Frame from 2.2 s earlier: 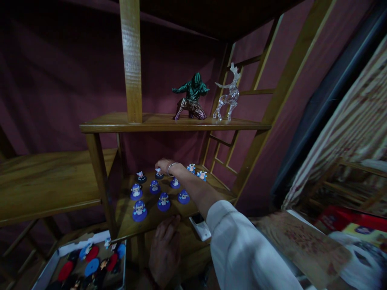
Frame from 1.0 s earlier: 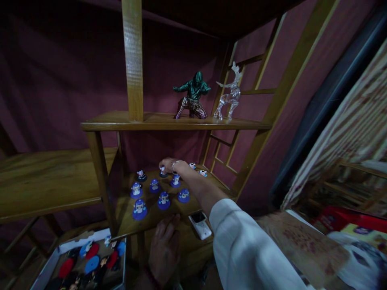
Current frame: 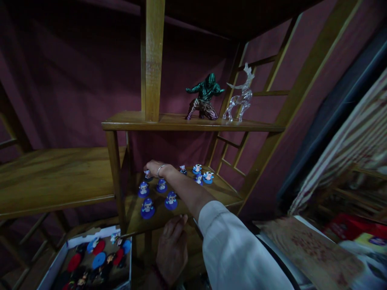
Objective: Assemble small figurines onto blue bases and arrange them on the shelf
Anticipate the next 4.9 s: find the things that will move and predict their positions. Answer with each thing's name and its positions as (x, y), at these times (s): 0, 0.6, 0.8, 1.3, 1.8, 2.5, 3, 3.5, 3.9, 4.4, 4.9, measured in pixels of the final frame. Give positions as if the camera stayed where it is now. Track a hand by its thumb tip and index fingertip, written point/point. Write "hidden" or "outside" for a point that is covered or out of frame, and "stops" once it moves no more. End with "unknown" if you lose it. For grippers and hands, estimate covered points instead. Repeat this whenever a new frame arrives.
left hand: (181, 234)/(191, 223) (181, 236)/(192, 231) (181, 236)/(192, 233) (181, 235)/(192, 232) (182, 236)/(191, 231) (182, 242)/(191, 242) (164, 260)/(177, 227) (168, 248)/(172, 215) (169, 245)/(174, 217) (172, 243)/(174, 218) (168, 248)/(175, 219)
right hand: (149, 178)/(146, 175) (156, 175)/(151, 173) (155, 176)/(151, 173) (154, 176)/(151, 174) (155, 176)/(150, 171) (181, 193)/(176, 185) (183, 226)/(175, 210) (177, 214)/(174, 194) (178, 213)/(174, 193) stops

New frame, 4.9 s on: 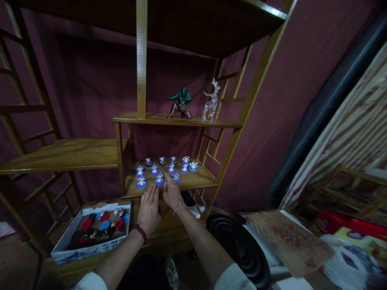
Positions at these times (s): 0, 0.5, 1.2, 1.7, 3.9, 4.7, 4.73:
right hand: (165, 185)/(162, 173) (163, 169)/(158, 162) (154, 169)/(150, 163) (154, 169)/(150, 165) (179, 163)/(173, 163) stops

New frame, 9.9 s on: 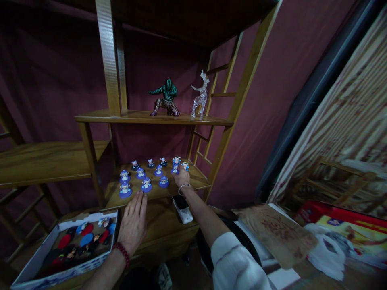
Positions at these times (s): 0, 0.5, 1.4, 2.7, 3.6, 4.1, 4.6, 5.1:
right hand: (174, 173)/(176, 166) (171, 173)/(174, 167) (171, 173)/(173, 166) (167, 173)/(161, 168) (165, 172)/(160, 168) (172, 169)/(169, 167) (179, 166)/(177, 163) (148, 167)/(144, 163)

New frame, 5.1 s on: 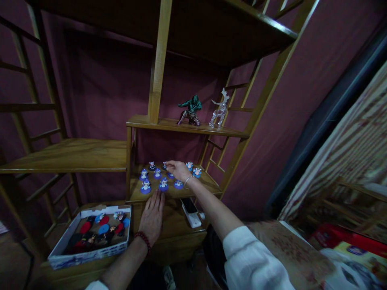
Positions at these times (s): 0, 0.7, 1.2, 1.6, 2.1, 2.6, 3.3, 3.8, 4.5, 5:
right hand: (167, 169)/(164, 165) (157, 177)/(151, 170) (158, 176)/(152, 174) (158, 176)/(151, 174) (158, 176)/(152, 173) (159, 172)/(155, 166) (175, 173)/(171, 167) (173, 174)/(168, 169) stops

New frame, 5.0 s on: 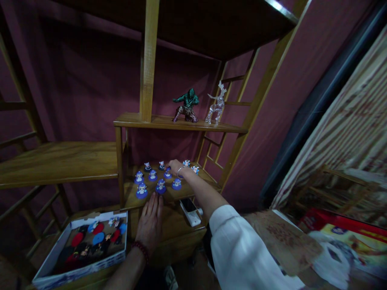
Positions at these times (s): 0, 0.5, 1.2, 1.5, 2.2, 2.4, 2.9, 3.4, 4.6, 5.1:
right hand: (170, 173)/(165, 171) (169, 174)/(164, 170) (183, 164)/(180, 162) (185, 167)/(182, 164) (165, 163)/(160, 162) (157, 164)/(152, 162) (148, 166)/(143, 164) (147, 168)/(144, 164) (149, 167)/(146, 166) (155, 164)/(150, 161)

